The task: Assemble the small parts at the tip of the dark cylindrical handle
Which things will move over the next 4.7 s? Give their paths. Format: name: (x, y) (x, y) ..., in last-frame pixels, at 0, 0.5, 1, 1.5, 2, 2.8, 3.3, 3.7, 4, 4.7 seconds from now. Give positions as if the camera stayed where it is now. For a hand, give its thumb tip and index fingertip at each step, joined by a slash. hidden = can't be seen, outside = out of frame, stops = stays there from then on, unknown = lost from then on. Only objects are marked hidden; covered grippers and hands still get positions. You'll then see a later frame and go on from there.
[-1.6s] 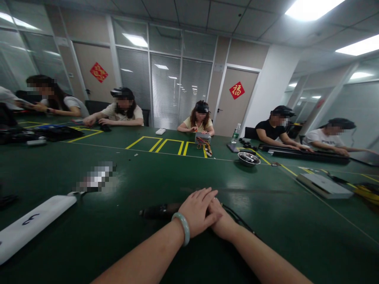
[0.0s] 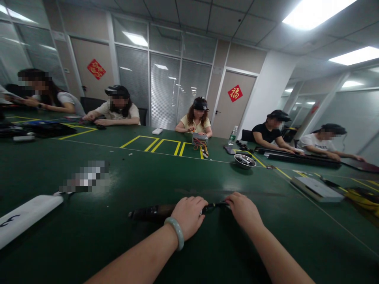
left hand: (205, 216)/(209, 205) (206, 215)/(209, 208) (205, 216)/(207, 209) (206, 216)/(207, 209) (206, 216)/(207, 209) (207, 219)/(206, 215) (206, 221)/(206, 214) (205, 220)/(207, 214) (208, 219)/(208, 217) (208, 219)/(209, 217)
right hand: (229, 201)/(226, 202) (220, 216)/(218, 215) (216, 217)/(214, 218) (215, 220)/(215, 219) (215, 221)/(214, 220) (216, 220)/(215, 218) (217, 214)/(216, 214) (214, 221)/(214, 220) (215, 220)/(214, 220) (214, 221)/(212, 211)

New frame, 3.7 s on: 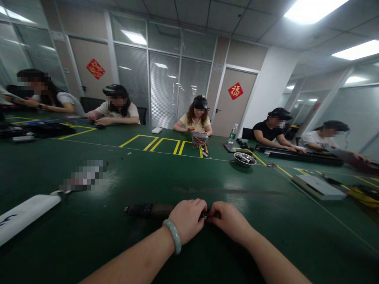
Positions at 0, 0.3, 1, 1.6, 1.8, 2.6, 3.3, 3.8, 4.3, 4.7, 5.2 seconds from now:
right hand: (212, 220)/(213, 219) (213, 219)/(212, 219) (212, 220)/(210, 209) (211, 218)/(210, 219) stops

